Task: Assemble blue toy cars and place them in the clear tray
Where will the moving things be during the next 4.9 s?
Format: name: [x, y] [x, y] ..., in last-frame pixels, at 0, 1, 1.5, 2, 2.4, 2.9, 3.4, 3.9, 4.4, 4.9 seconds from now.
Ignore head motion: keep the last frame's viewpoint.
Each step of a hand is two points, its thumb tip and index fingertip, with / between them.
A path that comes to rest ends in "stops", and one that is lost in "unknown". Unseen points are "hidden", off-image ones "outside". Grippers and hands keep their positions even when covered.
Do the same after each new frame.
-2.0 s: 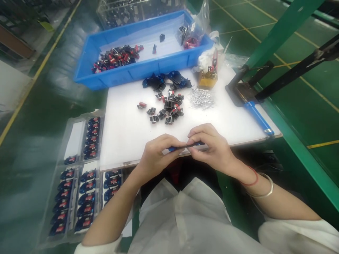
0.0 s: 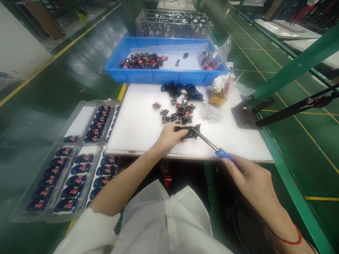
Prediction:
blue toy car chassis: [188, 132] [188, 133] [188, 132] [202, 146] [199, 144] [179, 139] [152, 146] [152, 147] [163, 143] [179, 144]
blue-handled soldering iron: [221, 153] [218, 153] [238, 143] [229, 132] [231, 132] [210, 129] [168, 113] [159, 115] [218, 127] [225, 137]
red and black toy car seat part: hidden hidden hidden hidden hidden hidden hidden hidden [208, 134] [215, 138]
left hand: [188, 131]/[191, 130] [189, 131]/[190, 131] [188, 132]/[189, 131] [195, 155]/[198, 158] [191, 154]/[197, 158] [175, 143]/[171, 132] [147, 148]/[144, 138] [147, 150]/[146, 140] [157, 145]/[156, 136] [178, 144]/[172, 136]
right hand: [226, 160]/[223, 156] [223, 160]/[220, 156] [235, 149]/[233, 151] [209, 139]/[208, 137] [211, 140]/[208, 136] [195, 135]/[195, 135] [165, 123]/[169, 122] [164, 120]/[164, 120] [207, 134]/[209, 133] [217, 142]/[214, 138]

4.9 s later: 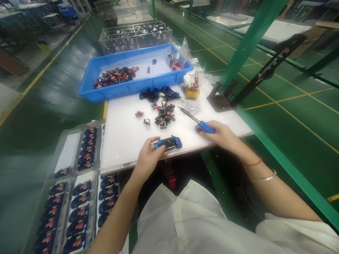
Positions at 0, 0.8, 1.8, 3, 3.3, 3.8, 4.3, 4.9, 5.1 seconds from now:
blue toy car chassis: [168, 144] [179, 136] [182, 139] [176, 145] [173, 146] [170, 136] [173, 136] [174, 134] [174, 133]
blue-handled soldering iron: [203, 126] [194, 128] [196, 135] [187, 133] [181, 134] [190, 129] [191, 125] [191, 121] [190, 121]
red and black toy car seat part: [199, 129] [186, 134] [186, 139] [179, 144] hidden hidden hidden hidden hidden
left hand: [166, 144]/[161, 139] [177, 137]/[174, 130] [185, 145]/[180, 133] [176, 148]/[175, 140] [176, 151]/[175, 143] [174, 136]/[173, 135] [173, 134]/[172, 134] [175, 134]/[173, 129] [175, 133]/[173, 128]
right hand: [200, 132]/[198, 129] [188, 134]/[188, 134] [188, 140]/[191, 141] [180, 145]/[180, 144] [176, 150]/[175, 147] [180, 135]/[181, 134] [181, 132]/[186, 136] [181, 129]/[186, 132] [181, 129]/[186, 131]

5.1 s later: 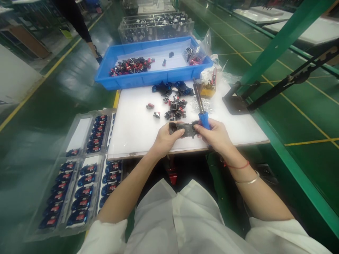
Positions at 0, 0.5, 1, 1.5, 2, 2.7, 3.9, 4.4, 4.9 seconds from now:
blue toy car chassis: [184, 129] [184, 127] [182, 124] stops
blue-handled soldering iron: [203, 118] [202, 117] [221, 140] [215, 150] [215, 149] [221, 148] [219, 146] [242, 129] [245, 112]
left hand: [185, 129]/[183, 124] [185, 128]/[182, 122] [182, 125]/[180, 119] [181, 125]/[179, 119] stops
right hand: [193, 125]/[196, 128] [193, 124]/[194, 126] [223, 144]/[219, 145] [220, 153]/[213, 148] [219, 152]/[212, 149] [223, 151]/[218, 155] [219, 146]/[220, 158] [242, 130]/[238, 138] [244, 116]/[241, 118]

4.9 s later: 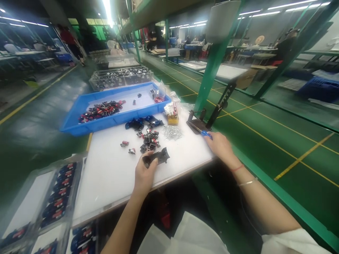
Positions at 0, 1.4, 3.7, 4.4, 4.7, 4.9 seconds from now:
blue toy car chassis: [157, 157] [165, 174] [23, 198] [23, 220] stops
left hand: [155, 158]/[153, 153] [159, 184]/[164, 170] [29, 198]/[34, 192] [130, 131]/[134, 123] [133, 130]/[141, 124] [126, 128]/[133, 126]
right hand: [206, 136]/[205, 137] [171, 164]/[167, 162] unknown

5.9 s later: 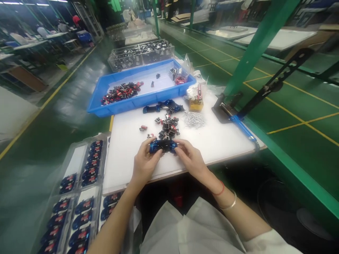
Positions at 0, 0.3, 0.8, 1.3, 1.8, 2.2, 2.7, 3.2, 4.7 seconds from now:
thin silver trim strip: hidden hidden hidden hidden [191, 127] [190, 139] [194, 145] [192, 144] [188, 146]
left hand: [162, 150]/[156, 138] [165, 152]/[159, 140] stops
right hand: [177, 148]/[174, 142] [203, 133]/[201, 134] [192, 124]/[191, 127] [190, 124]/[190, 126] [188, 127]/[192, 129] [191, 143]/[190, 141] [192, 145]/[197, 143] [191, 145]/[194, 144] [192, 147]/[187, 149]

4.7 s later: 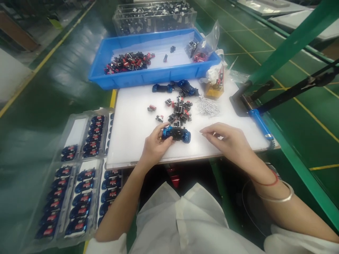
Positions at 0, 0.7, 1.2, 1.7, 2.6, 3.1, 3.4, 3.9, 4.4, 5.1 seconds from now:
blue toy car chassis: [176, 133] [175, 133] [175, 133] [176, 133] [176, 133] [176, 133] [176, 133] [172, 131] [178, 137] [186, 153]
thin silver trim strip: [201, 133] [174, 139] [174, 139] [174, 138] [175, 138] [175, 138] [175, 138] [172, 138] [179, 141] hidden
left hand: [173, 138]/[170, 124] [171, 139]/[169, 124] [171, 142]/[168, 125] [171, 143]/[168, 127] [172, 143]/[169, 126] [172, 142]/[170, 127] [173, 142]/[169, 126] [172, 136]/[166, 124] [175, 137]/[172, 131] [183, 155]/[188, 153]
right hand: [205, 134]/[199, 136] [184, 141]/[173, 140] [184, 141]/[176, 141] [184, 140]/[177, 141] [185, 141]/[178, 141] [185, 141]/[178, 140] [184, 140]/[177, 139] [180, 137]/[175, 137] [186, 138]/[184, 140] [191, 150]/[191, 154]

